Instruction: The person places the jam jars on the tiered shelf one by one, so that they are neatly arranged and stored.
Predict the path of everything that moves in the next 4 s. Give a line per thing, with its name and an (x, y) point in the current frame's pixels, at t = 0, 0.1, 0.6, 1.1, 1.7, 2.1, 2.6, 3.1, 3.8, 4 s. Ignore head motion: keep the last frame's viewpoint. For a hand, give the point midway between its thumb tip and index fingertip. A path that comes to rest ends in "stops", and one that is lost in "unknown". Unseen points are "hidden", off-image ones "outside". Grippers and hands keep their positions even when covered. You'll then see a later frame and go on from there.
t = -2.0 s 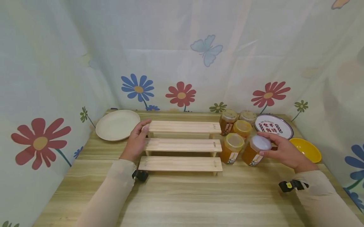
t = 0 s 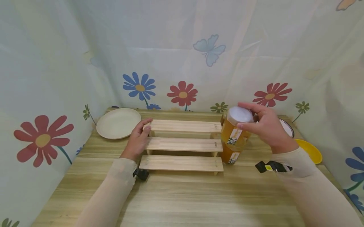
honey-colored jam jar with white lid: (236, 125) (233, 124) (221, 121) (219, 121) (215, 119) (211, 118) (209, 117) (206, 117) (200, 115) (199, 115)
right hand: (232, 113) (229, 111) (218, 109) (217, 109) (212, 107) (209, 106) (207, 106) (204, 105) (198, 104) (196, 104)

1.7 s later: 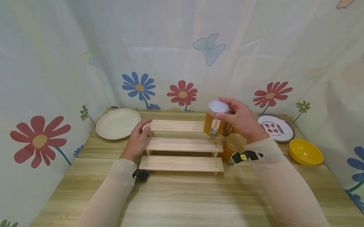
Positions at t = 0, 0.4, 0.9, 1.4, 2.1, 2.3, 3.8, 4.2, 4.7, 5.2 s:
honey-colored jam jar with white lid: (216, 118) (212, 117) (210, 117) (206, 116) (201, 115) (200, 114) (185, 113) (182, 113) (178, 112) (174, 112)
right hand: (213, 107) (209, 106) (207, 105) (204, 104) (198, 103) (196, 103) (181, 102) (177, 102) (173, 101) (169, 101)

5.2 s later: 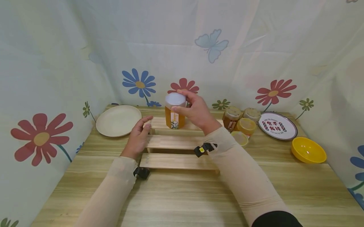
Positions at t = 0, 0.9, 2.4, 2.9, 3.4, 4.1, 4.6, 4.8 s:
honey-colored jam jar with white lid: (176, 111) (168, 111) (161, 110) stops
right hand: (170, 100) (163, 99) (159, 98) (177, 106) (217, 111) (232, 128) (234, 134) (233, 136)

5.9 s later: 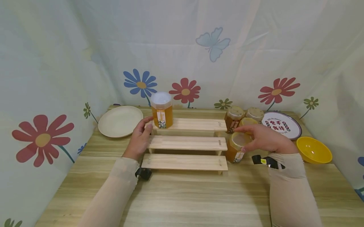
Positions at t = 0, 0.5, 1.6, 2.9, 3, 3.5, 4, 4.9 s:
honey-colored jam jar with yellow lid: (238, 148) (243, 141) (230, 123) (228, 119) (227, 119) (225, 117) (220, 114) (215, 113)
right hand: (231, 140) (237, 133) (229, 114) (226, 106) (225, 104) (222, 102) (217, 100) (213, 100)

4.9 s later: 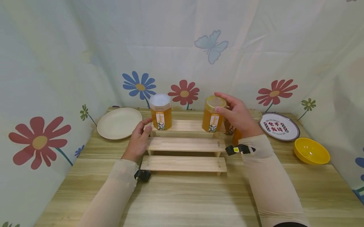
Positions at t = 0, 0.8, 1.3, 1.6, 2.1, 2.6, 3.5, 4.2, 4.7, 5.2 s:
honey-colored jam jar with amber lid: (238, 136) (238, 136) (238, 136) (238, 136) (238, 136) (238, 136) (243, 136) (244, 139) (243, 138) (232, 143)
right hand: (211, 101) (208, 100) (210, 100) (220, 105) (238, 115) (240, 120) (238, 125) (240, 129) (240, 128) (231, 131)

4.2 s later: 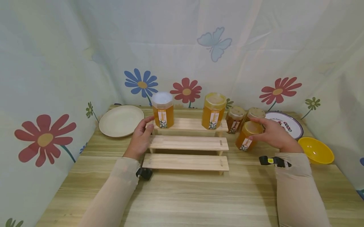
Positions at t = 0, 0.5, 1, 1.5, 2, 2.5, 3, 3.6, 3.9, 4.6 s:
honey-colored jam jar with amber lid: (249, 136) (249, 134) (239, 138) (228, 137) (227, 137) (221, 137) (215, 138) (206, 137) (202, 137) (192, 135)
right hand: (243, 128) (243, 126) (235, 129) (225, 129) (225, 128) (218, 128) (212, 128) (203, 128) (199, 127) (189, 124)

